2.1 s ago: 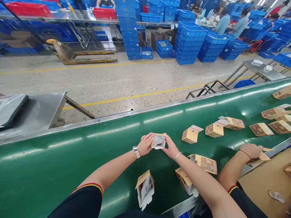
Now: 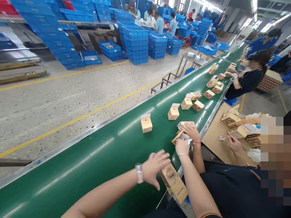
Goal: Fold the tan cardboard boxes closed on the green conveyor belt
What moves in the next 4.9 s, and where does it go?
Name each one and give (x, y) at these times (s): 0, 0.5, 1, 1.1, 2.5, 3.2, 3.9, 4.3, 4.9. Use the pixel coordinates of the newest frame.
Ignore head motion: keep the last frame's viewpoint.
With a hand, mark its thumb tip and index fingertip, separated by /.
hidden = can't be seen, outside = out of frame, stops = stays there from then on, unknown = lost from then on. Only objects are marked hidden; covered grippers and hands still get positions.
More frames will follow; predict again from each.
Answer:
tan cardboard box: (174, 182) (154, 171) (142, 151) stops
tan cardboard box: (172, 142) (170, 139) (144, 150) (144, 153) (132, 173) hidden hidden (153, 160) (154, 153)
left hand: (161, 181)/(166, 157) (147, 174)/(154, 158) (111, 175)/(109, 168) (110, 186)/(106, 182) (146, 172)/(135, 159) unknown

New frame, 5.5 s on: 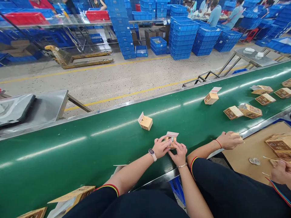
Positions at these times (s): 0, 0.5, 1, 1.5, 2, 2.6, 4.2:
tan cardboard box: (171, 140) (172, 141) (180, 141) (177, 147) stops
tan cardboard box: (43, 196) (43, 196) (43, 196) (43, 196) (152, 160) (160, 156) (204, 153)
tan cardboard box: (73, 200) (73, 200) (73, 200) (73, 200) (73, 200) (73, 200) (150, 157)
left hand: (168, 148)/(171, 142) (170, 140)/(167, 135) (178, 135)/(175, 132) (137, 179)/(137, 169) (156, 161)/(160, 152) (167, 150)/(161, 147) unknown
right hand: (169, 149)/(171, 144) (174, 139)/(177, 140) (182, 139)/(186, 139) (159, 168)/(164, 156) (153, 163)/(154, 158) (168, 148)/(173, 145) (159, 151)/(166, 147)

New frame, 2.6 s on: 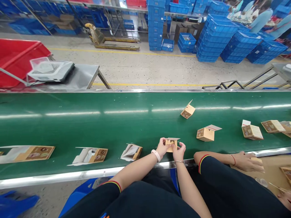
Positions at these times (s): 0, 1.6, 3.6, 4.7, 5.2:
tan cardboard box: (171, 144) (235, 143) stops
tan cardboard box: (132, 152) (159, 144) (211, 153) stops
tan cardboard box: (90, 156) (90, 156) (149, 160) (145, 162) (151, 164)
right hand: (173, 143)/(178, 143) (165, 143)/(171, 142) unknown

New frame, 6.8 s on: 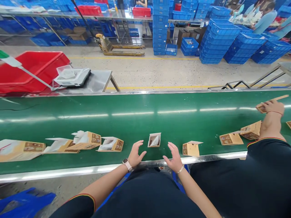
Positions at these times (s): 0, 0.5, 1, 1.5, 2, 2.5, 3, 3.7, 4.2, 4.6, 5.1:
tan cardboard box: (155, 140) (163, 140) (171, 141) (176, 140) (181, 140) (190, 141) (193, 139) (201, 132) stops
tan cardboard box: (110, 144) (110, 144) (110, 144) (110, 144) (110, 144) (110, 144) (110, 144) (162, 138) (169, 139) (215, 137) (215, 137)
tan cardboard box: (86, 140) (86, 140) (86, 140) (86, 140) (86, 140) (86, 140) (86, 140) (86, 140) (86, 140) (86, 140) (153, 133)
left hand: (145, 152)/(145, 146) (155, 150)/(160, 143) (162, 149)/(165, 148) (165, 141)/(165, 136) (176, 138)/(173, 136) (178, 134)/(174, 133) (154, 160)/(152, 159) (162, 144)/(163, 143) (168, 138)/(166, 135) (154, 154)/(151, 149) (156, 140)/(158, 138)
right hand: (165, 154)/(168, 144) (158, 152)/(158, 146) (161, 149)/(162, 146) (171, 142)/(172, 140) (177, 138)/(177, 137) (178, 142)/(179, 136) (179, 141)/(184, 135) (162, 146)/(161, 144) (172, 138)/(176, 138) (160, 148)/(162, 140) (157, 140)/(158, 140)

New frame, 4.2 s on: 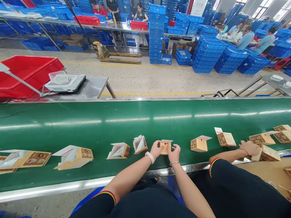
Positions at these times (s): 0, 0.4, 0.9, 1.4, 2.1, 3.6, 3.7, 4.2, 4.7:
tan cardboard box: (165, 147) (244, 141) stops
tan cardboard box: (140, 144) (140, 144) (149, 142) (157, 147) (164, 142) (185, 143) (187, 144) (190, 141) (225, 143)
tan cardboard box: (119, 151) (119, 151) (119, 151) (119, 151) (119, 151) (119, 151) (119, 151) (119, 151) (187, 146)
left hand: (164, 146)/(162, 143) (149, 164)/(146, 158) (151, 149)/(154, 146) (158, 155)/(151, 148) (166, 156)/(166, 144) (180, 149)/(180, 143) (179, 147)/(180, 141) (184, 141)/(180, 137) (166, 150)/(166, 143)
right hand: (168, 146)/(172, 146) (155, 156)/(157, 148) (152, 148)/(153, 148) (162, 164)/(163, 158) (165, 156)/(169, 146) (181, 146)/(181, 149) (182, 145)/(183, 148) (185, 143)/(188, 144) (171, 152)/(175, 143)

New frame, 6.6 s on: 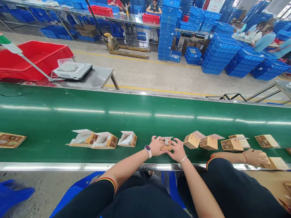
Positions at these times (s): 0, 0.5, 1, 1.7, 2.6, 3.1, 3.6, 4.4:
tan cardboard box: (166, 145) (168, 143) (174, 145) (182, 143) stops
tan cardboard box: (128, 139) (128, 139) (128, 139) (143, 134) (159, 136) (167, 138) (178, 139) (178, 139)
tan cardboard box: (105, 140) (105, 140) (105, 140) (105, 140) (105, 140) (105, 140) (154, 139) (160, 140)
left hand: (167, 152)/(168, 148) (167, 145)/(167, 138) (168, 147)/(165, 144) (150, 146)/(153, 139) (162, 135)/(160, 133) (167, 141)/(164, 140) (156, 145)/(155, 139) (165, 139)/(162, 136)
right hand: (165, 151)/(166, 148) (170, 145)/(172, 148) (177, 147)/(183, 146) (151, 146)/(150, 141) (163, 136)/(167, 136) (173, 137)/(176, 137) (162, 146)/(160, 137) (169, 137)/(174, 140)

